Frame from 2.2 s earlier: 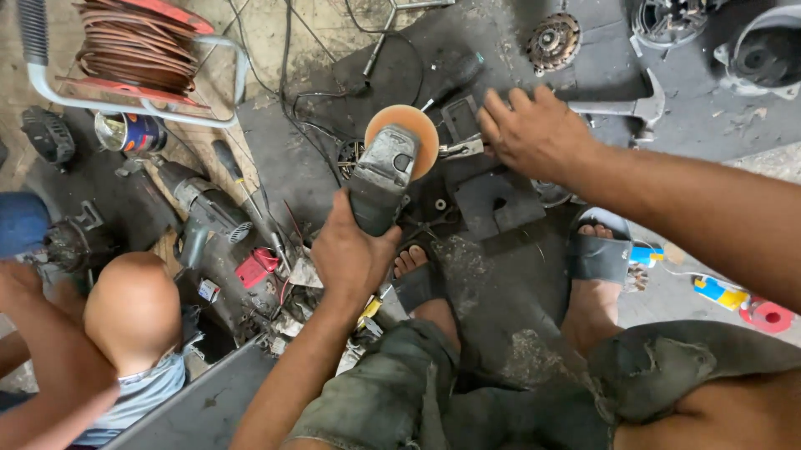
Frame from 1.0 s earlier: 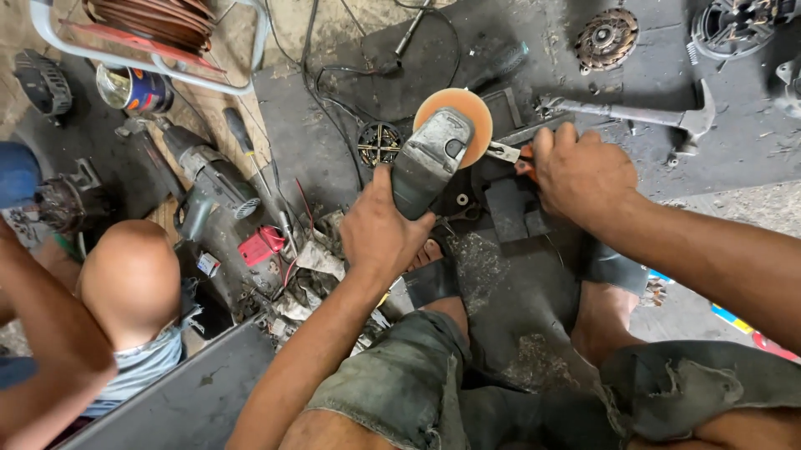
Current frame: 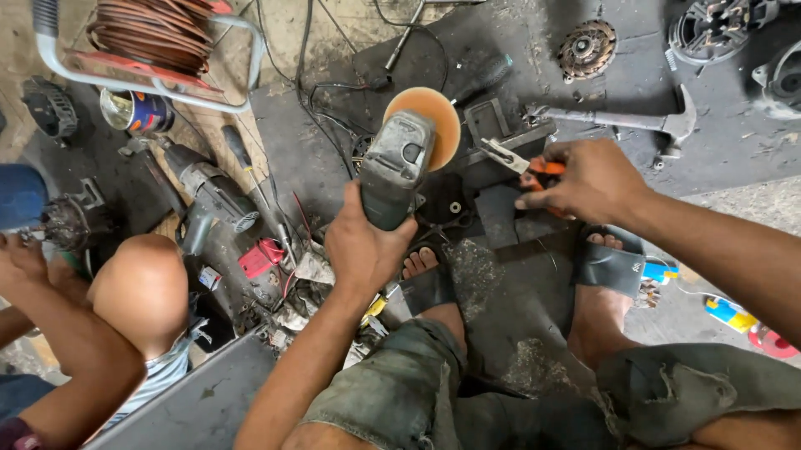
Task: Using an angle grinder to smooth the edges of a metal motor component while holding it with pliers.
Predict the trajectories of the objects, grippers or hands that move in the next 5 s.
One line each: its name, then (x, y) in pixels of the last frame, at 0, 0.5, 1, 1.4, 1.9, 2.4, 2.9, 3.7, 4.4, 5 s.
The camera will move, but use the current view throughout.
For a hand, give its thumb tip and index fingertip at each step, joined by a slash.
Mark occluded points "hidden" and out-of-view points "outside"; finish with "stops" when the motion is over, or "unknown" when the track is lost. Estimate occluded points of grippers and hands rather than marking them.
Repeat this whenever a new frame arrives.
angle grinder with orange disc: (403, 155) (409, 157) (421, 159) (423, 159) (420, 154) (432, 164) (417, 155) (416, 159) (417, 154) (414, 153)
orange-handled pliers: (526, 169) (532, 162) (518, 168) (509, 170) (507, 171) (509, 170) (510, 171) (509, 173) stops
left hand: (407, 218)/(368, 184) (408, 223)/(368, 183) (414, 225)/(380, 182) (415, 226)/(383, 185) (413, 222)/(384, 186) (417, 233)/(389, 190) (407, 224)/(377, 184) stops
right hand: (520, 206)/(541, 180) (536, 195)/(547, 168) (521, 192)/(530, 171) (511, 189)/(528, 170) (502, 190)/(529, 174) (506, 187)/(531, 175) (510, 190)/(532, 173) (506, 191)/(540, 201) (507, 193)/(543, 181) (506, 194)/(542, 178)

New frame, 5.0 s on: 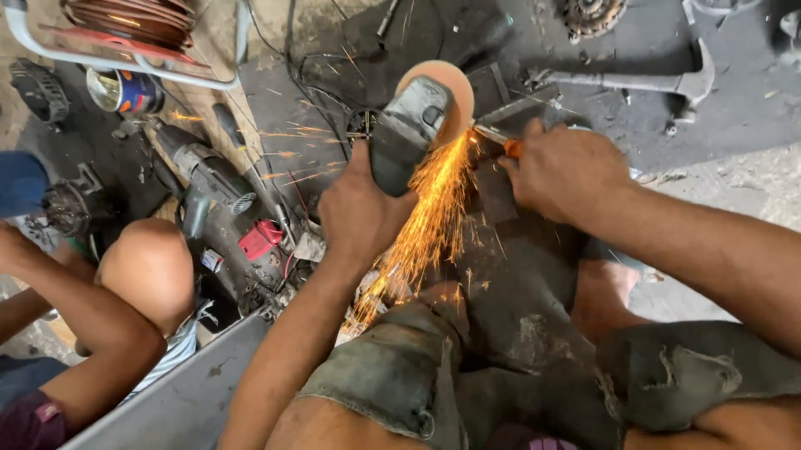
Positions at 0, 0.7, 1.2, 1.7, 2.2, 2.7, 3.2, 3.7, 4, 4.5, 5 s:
angle grinder with orange disc: (414, 122) (428, 132) (415, 121) (422, 131) (424, 124) (430, 128) (424, 123) (420, 126) (419, 123) (409, 119) (423, 131)
left hand: (407, 197)/(371, 157) (415, 205)/(380, 158) (409, 195)/(371, 149) (413, 203)/(381, 159) (412, 197)/(383, 156) (417, 203)/(388, 164) (414, 196)/(378, 151) (411, 198)/(379, 155) (411, 195)/(377, 152) (402, 194)/(363, 146) (411, 204)/(379, 157)
right hand: (510, 165)/(549, 148) (503, 162)/(544, 175) (513, 157)/(545, 172) (518, 158)/(549, 176) (505, 164)/(545, 175) (500, 166)/(539, 179) stops

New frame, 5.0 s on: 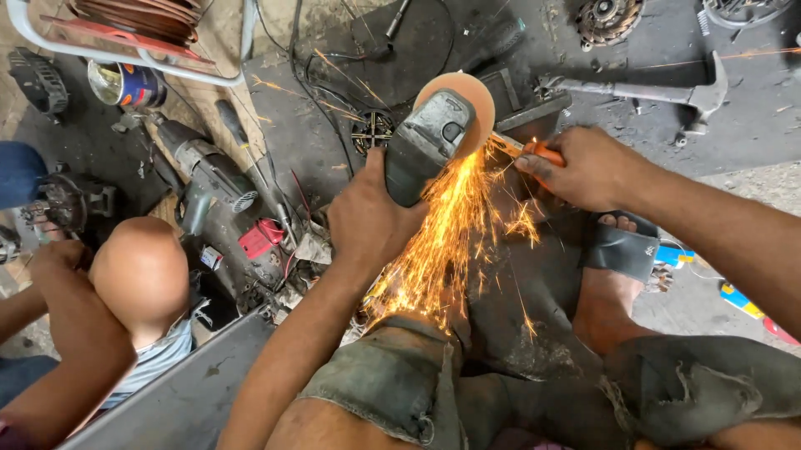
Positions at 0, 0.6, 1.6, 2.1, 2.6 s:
right hand: (526, 164)/(546, 191) (530, 159)/(541, 190) (532, 150)/(540, 177) (528, 151)/(534, 173) (541, 150)/(536, 177)

